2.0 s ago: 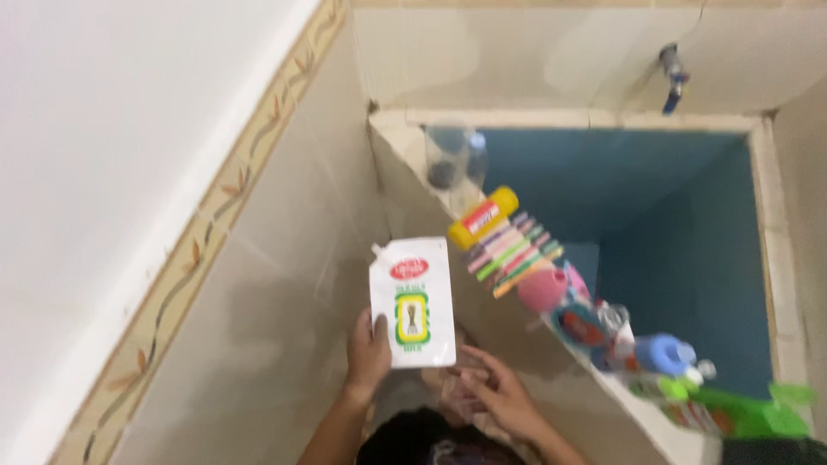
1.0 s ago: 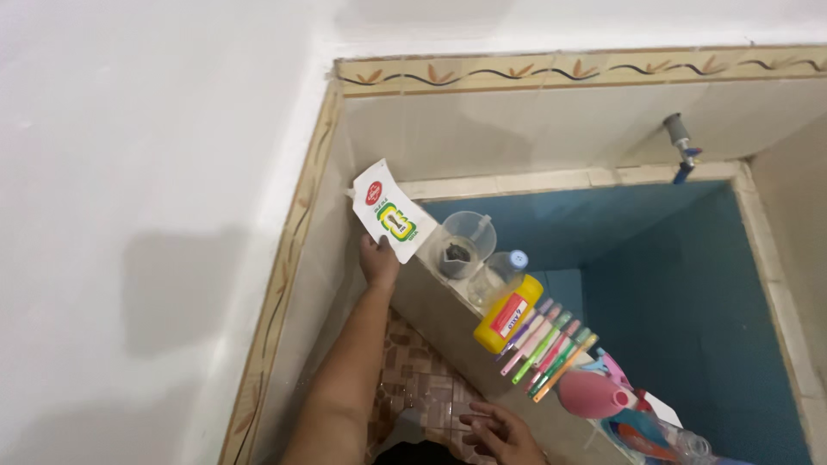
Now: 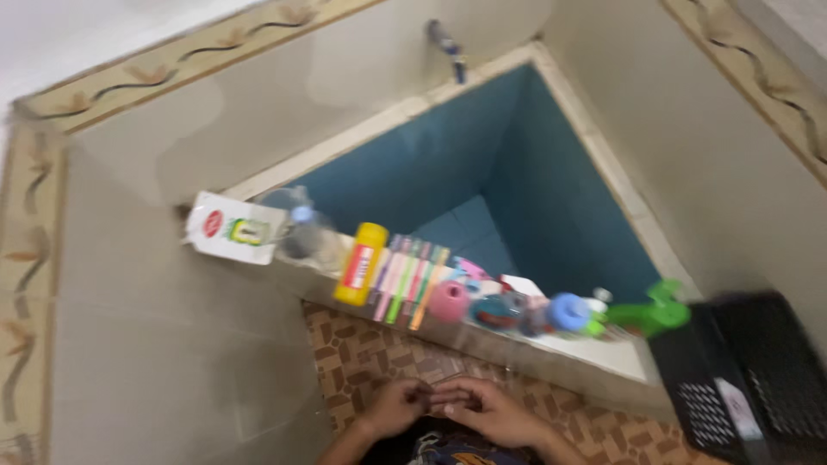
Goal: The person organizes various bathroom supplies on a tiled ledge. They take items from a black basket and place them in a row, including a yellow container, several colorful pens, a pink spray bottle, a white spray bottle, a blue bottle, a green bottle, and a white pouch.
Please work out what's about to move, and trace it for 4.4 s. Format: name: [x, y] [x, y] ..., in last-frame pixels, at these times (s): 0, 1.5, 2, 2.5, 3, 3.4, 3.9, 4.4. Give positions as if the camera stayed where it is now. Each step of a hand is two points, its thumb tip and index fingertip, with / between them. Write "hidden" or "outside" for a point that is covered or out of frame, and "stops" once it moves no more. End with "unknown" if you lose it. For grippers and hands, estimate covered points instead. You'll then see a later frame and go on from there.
small floral Giv pouch: [737, 411] hidden outside [547, 463] [355, 391] [280, 320] [254, 238] [259, 228]
left hand: [427, 402]/[432, 394] outside/[639, 460] outside/[651, 460] [515, 458]/[514, 449] [384, 402]/[387, 395] [316, 344]/[315, 335] [284, 258]/[288, 255] [285, 252]/[288, 258]
right hand: [448, 410]/[433, 392] [749, 420]/[736, 408] outside [569, 441]/[559, 407] [405, 382]/[403, 376] [341, 328]/[342, 317] [382, 353]/[378, 342] [405, 364]/[403, 359]

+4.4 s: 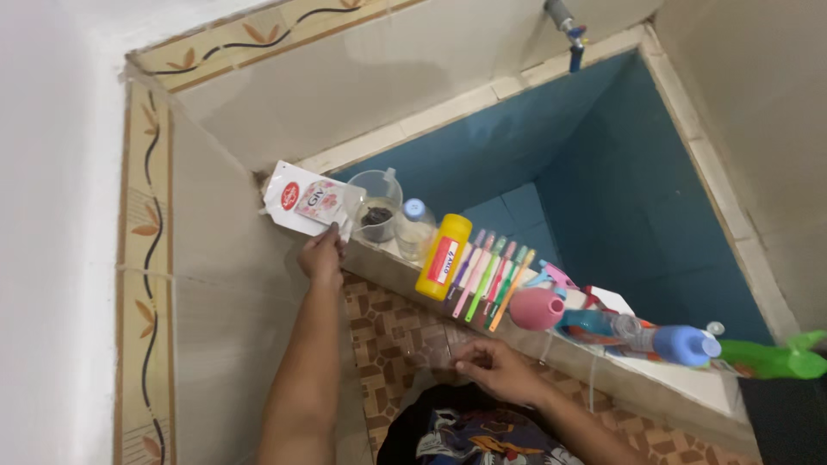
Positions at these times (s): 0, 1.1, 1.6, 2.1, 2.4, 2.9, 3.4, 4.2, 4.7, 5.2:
black plastic basket: [788, 420] [788, 420] [788, 420] [788, 420] [797, 443] [811, 438] [797, 441] [810, 431] stops
left hand: [334, 224]/[335, 231] [479, 405]/[488, 401] outside outside outside outside/[765, 449] outside/[773, 456] outside/[587, 444] [453, 361]/[443, 347] [448, 310]/[452, 312]
right hand: [459, 369]/[457, 363] [559, 445]/[545, 439] outside outside outside outside outside outside [506, 434]/[499, 423] [487, 402]/[484, 397]

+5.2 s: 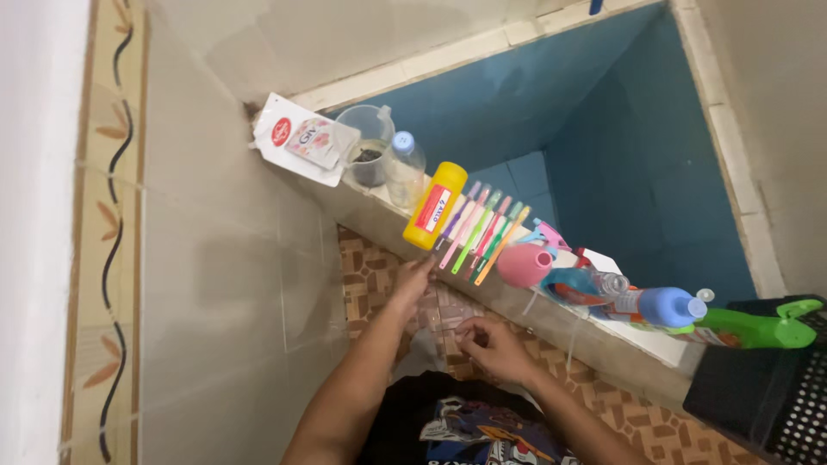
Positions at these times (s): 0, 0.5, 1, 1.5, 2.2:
purple toothbrush: [456, 218] [459, 220] [560, 306] [576, 339] [647, 374]
left hand: [433, 259]/[437, 262] [429, 266]/[437, 268] [481, 343]/[489, 350] [527, 356]/[537, 374] [557, 373]/[561, 394]
right hand: [458, 342]/[456, 338] [461, 334]/[459, 329] [586, 275]/[577, 261] [580, 305]/[570, 287] [596, 363]/[593, 347]

